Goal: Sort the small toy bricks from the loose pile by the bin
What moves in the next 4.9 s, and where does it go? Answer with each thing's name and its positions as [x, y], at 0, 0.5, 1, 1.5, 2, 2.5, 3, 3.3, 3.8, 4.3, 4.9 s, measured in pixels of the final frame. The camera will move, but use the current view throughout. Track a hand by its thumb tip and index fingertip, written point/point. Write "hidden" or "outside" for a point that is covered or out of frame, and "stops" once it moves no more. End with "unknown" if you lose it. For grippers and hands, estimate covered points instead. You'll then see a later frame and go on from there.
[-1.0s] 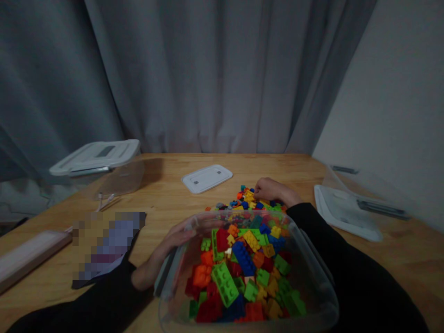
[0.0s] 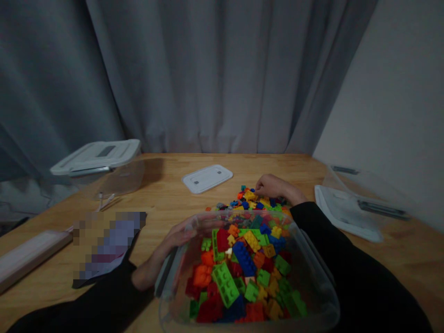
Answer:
yellow toy brick: [250, 195] [250, 193] [242, 195] [253, 252] [260, 305] stops
right hand: [259, 193]/[260, 197] [259, 188]/[259, 192] [251, 189]/[249, 194] [264, 234]/[269, 245] [254, 224]/[257, 230] [251, 178]/[253, 184] [257, 181]/[259, 186] [261, 188]/[259, 190] [260, 193]/[257, 194] stops

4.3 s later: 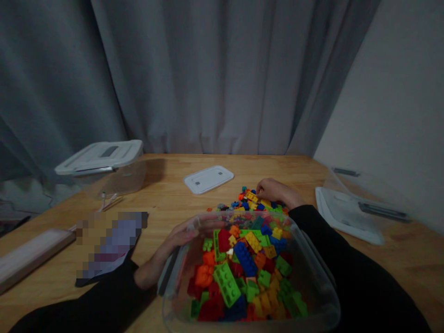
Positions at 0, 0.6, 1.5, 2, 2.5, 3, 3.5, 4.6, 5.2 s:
long yellow toy brick: [253, 197] [253, 197] [253, 197] [253, 197] [253, 197] [253, 197] [253, 197] [251, 193] [232, 201]
right hand: [260, 196]/[259, 197] [262, 195]/[260, 196] [260, 196]/[259, 196] [262, 196]/[260, 197] [263, 195]/[261, 197] [262, 194]/[261, 197] [262, 195]/[262, 197] [261, 191]/[261, 195] [245, 198]/[241, 200]

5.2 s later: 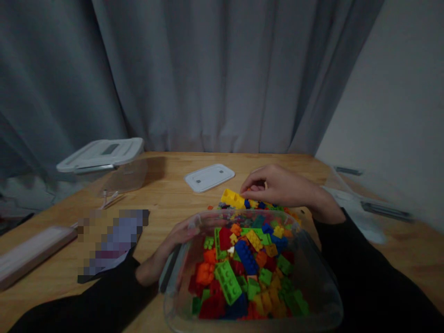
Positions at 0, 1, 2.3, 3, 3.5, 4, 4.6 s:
long yellow toy brick: [233, 199] [218, 253] [205, 260] stops
right hand: [247, 196]/[242, 198] [237, 245]/[233, 249] [257, 173]/[253, 175] [260, 190]/[253, 185] [259, 193]/[253, 191] [259, 195]/[255, 194] [259, 193]/[257, 192]

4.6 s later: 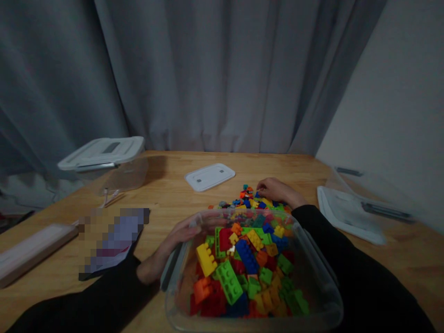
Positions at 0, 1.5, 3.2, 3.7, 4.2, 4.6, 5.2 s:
small blue toy brick: hidden [257, 195] [253, 193] [246, 186] [234, 209] [223, 226] [231, 244]
right hand: [260, 193]/[258, 192] [263, 195]/[260, 195] [259, 193]/[256, 193] [252, 187]/[249, 186] [245, 211]/[238, 208] [234, 226]/[225, 228] [239, 211]/[228, 205]

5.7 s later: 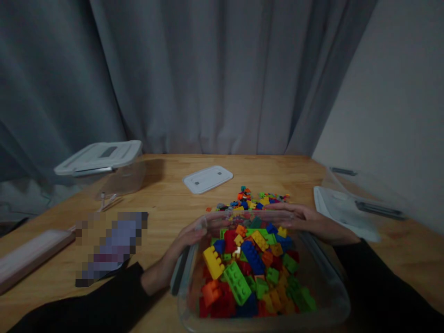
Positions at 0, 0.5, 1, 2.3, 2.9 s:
clear plastic bin of colorful bricks: [257, 269] [266, 267] stops
left hand: [207, 231]/[228, 217] [222, 228]/[231, 205] [244, 174]/[247, 171] [244, 189]/[243, 186] [248, 183]/[247, 180]
right hand: [282, 225]/[264, 208] [300, 232]/[266, 207] [301, 232]/[267, 214] [299, 230]/[265, 213] [297, 230]/[263, 213]

